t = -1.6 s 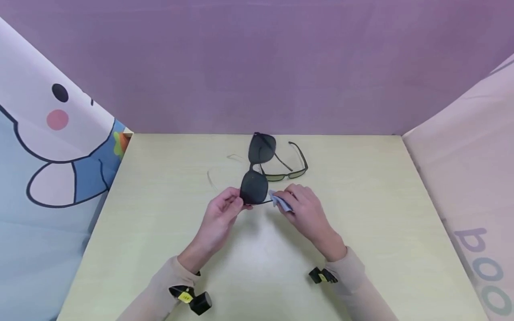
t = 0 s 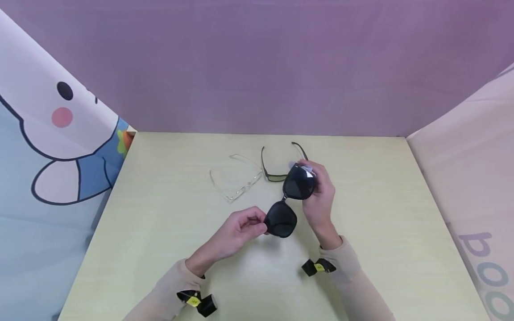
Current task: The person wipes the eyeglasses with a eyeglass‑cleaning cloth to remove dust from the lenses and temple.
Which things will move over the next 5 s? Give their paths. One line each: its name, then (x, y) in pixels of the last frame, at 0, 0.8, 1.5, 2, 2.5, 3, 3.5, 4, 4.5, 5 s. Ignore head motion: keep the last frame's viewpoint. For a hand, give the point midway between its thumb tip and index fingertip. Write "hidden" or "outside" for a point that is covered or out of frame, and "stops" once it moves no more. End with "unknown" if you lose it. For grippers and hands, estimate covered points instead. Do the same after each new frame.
black sunglasses: (288, 201) (290, 203) (286, 201) (288, 203) (290, 205) (289, 204) (287, 202) (284, 198) (268, 186) (231, 168)
light blue cleaning cloth: (299, 169) (293, 171) (291, 173) (289, 174) (293, 170) (289, 173) (293, 180) (297, 186) (300, 192) (303, 199)
left hand: (265, 228) (267, 231) (265, 230) (267, 233) (268, 234) (269, 234) (267, 233) (263, 230) (247, 218) (214, 202)
right hand: (298, 168) (298, 176) (295, 179) (295, 177) (299, 173) (295, 174) (293, 177) (292, 180) (295, 189) (297, 197)

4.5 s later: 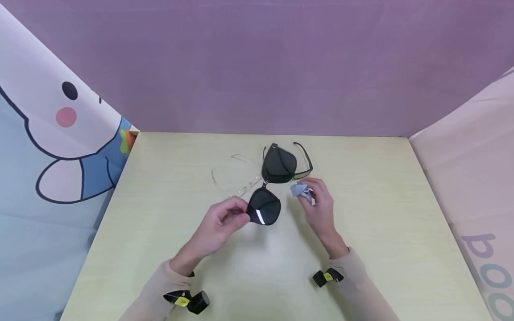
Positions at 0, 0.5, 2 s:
black sunglasses: (270, 185) (233, 168) (205, 170)
light blue cleaning cloth: (302, 192) (305, 199) (298, 210)
left hand: (249, 218) (216, 202) (194, 188)
right hand: (297, 189) (298, 197) (293, 210)

